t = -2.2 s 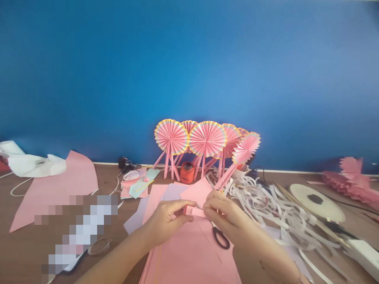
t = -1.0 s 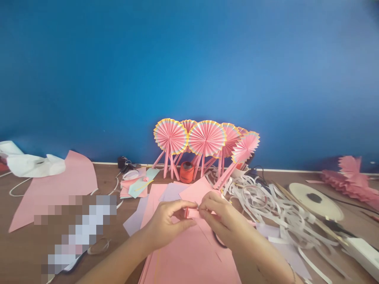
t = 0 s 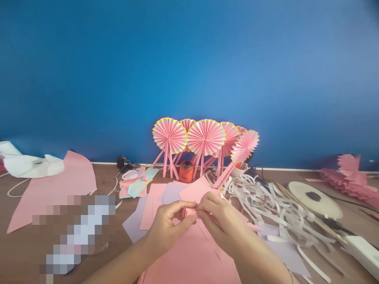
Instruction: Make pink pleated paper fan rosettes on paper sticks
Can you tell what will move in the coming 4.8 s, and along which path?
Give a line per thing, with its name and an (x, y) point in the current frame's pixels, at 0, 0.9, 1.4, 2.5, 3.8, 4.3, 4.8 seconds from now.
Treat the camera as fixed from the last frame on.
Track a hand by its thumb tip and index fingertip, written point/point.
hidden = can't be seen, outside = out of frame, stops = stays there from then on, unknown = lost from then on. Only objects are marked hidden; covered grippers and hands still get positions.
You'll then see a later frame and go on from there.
pink pleated paper fan with yellow rim: (191, 212) (192, 203) (191, 202) (189, 206) (181, 194) (181, 192) (178, 184)
left hand: (195, 216)/(198, 207) (187, 203)/(191, 190) (185, 202)/(194, 195) (190, 208)/(193, 205) (175, 190)/(185, 205) (171, 194)/(182, 208) (175, 198)/(178, 189)
right hand: (204, 211)/(203, 222) (202, 203)/(205, 211) (202, 202)/(202, 195) (196, 210)/(198, 214) (206, 195)/(208, 173) (202, 195)/(203, 180) (197, 199)/(196, 182)

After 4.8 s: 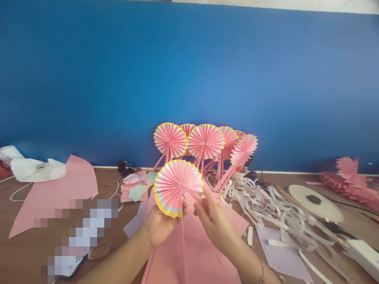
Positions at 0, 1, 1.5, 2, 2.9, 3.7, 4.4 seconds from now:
pink pleated paper fan with yellow rim: (179, 188) (184, 185) (184, 186) (187, 186) (170, 176) (195, 191) (202, 216)
left hand: (176, 201)/(179, 193) (184, 209)/(187, 193) (182, 198)/(183, 194) (184, 198)/(182, 192) (172, 189)/(171, 181) (189, 208)/(193, 196) (194, 230)/(199, 219)
right hand: (198, 203)/(196, 186) (191, 230)/(184, 231) (180, 236)/(180, 228) (216, 187)/(213, 193) (179, 221)/(178, 204) (214, 185)/(208, 187) (211, 194)/(211, 195)

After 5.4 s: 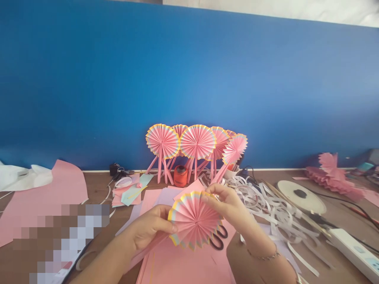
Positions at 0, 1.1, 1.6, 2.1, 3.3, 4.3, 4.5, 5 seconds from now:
pink pleated paper fan with yellow rim: (195, 220) (189, 201) (163, 179) (166, 185) (131, 169) (151, 153) (159, 146) (161, 146)
left hand: (179, 233)/(185, 224) (178, 219)/(186, 206) (172, 193)/(174, 184) (178, 200)/(179, 192) (155, 188)/(153, 176) (154, 179)/(158, 179) (152, 170)/(154, 162) (153, 157)/(155, 157)
right hand: (202, 196)/(206, 201) (208, 186)/(208, 192) (178, 213)/(177, 219) (178, 222)/(174, 233) (177, 220)/(176, 229) (160, 179)/(158, 183) (162, 169)/(161, 173) (164, 166)/(161, 169)

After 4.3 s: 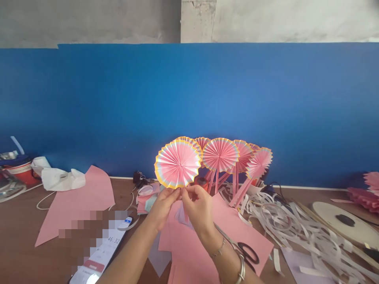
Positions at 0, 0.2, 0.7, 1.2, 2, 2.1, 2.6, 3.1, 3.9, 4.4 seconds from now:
pink pleated paper fan with yellow rim: (178, 164) (184, 157) (184, 157) (183, 157) (185, 158) stops
black-handled scissors: (240, 248) (240, 248) (240, 248) (240, 248) (240, 248) (239, 248) (235, 243) (238, 245) (256, 229) (261, 234)
pink paper sheet: (230, 230) (230, 230) (230, 230) (230, 230) (230, 230) (230, 230) (230, 230) (235, 240) (221, 261) (215, 258)
small lavender paper piece: (183, 216) (183, 216) (183, 216) (183, 216) (183, 216) (183, 216) (183, 216) (183, 216) (188, 235) (192, 242)
left hand: (182, 189)/(184, 189) (179, 180)/(179, 173) (177, 168)/(178, 167) (178, 167)/(177, 169) (180, 172)/(177, 171) (177, 173)/(174, 171) (196, 251)/(202, 245) (227, 269)/(226, 253) outside outside/(223, 279)
right hand: (185, 190)/(183, 194) (186, 180)/(185, 184) (187, 177)/(183, 180) (189, 178)/(187, 179) (191, 183)/(193, 182) (198, 188)/(197, 187) (239, 248)/(231, 242) (255, 264)/(239, 252) (249, 240)/(240, 236) (240, 246)/(230, 242)

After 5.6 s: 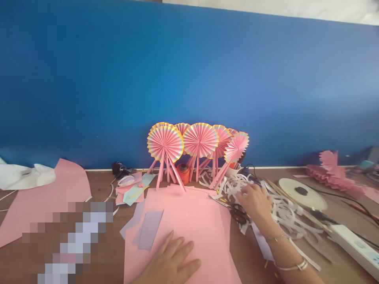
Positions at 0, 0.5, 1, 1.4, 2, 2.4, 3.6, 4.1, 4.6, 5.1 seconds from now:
roll of white double-sided tape: hidden (252, 181) (200, 203) (197, 217) (201, 208) (198, 211) (234, 219) (233, 219) (232, 215) (242, 217)
left hand: (189, 279)/(198, 262) (186, 267)/(195, 260) (190, 213)/(193, 197) (183, 211)/(191, 203) (187, 220)/(195, 207) (182, 210)/(184, 215) (167, 208)/(167, 212) (167, 209)/(167, 213) (168, 203)/(165, 208) (159, 208)/(162, 211)
right hand: (242, 193)/(241, 194) (249, 179)/(248, 184) (204, 212)/(205, 221) (198, 229)/(197, 236) (199, 221)/(199, 227) (200, 220)/(196, 218) (236, 229)/(235, 240) (233, 226)/(233, 238) (234, 222)/(228, 227) (247, 212)/(254, 229)

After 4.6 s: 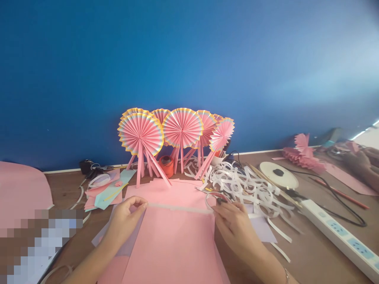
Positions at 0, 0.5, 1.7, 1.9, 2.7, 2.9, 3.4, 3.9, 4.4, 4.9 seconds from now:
roll of white double-sided tape: (217, 203) (226, 205) (241, 199) stops
strip of white tape: (179, 208) hidden (177, 215) stops
left hand: (147, 202)/(146, 207) (129, 216)/(134, 219) (145, 208)/(145, 210) (145, 209)/(143, 203) (144, 208)/(145, 203) (144, 208)/(145, 203) (145, 207)/(145, 203) (145, 208)/(146, 203) (143, 209)/(148, 208) (153, 219)/(154, 212)
right hand: (218, 212)/(212, 218) (231, 202)/(237, 219) (207, 216)/(202, 210) (208, 216)/(204, 210) (208, 217)/(204, 212) (208, 217)/(204, 212) (209, 217)/(203, 211) (209, 218)/(202, 211) (212, 221)/(206, 210) (213, 223)/(207, 222)

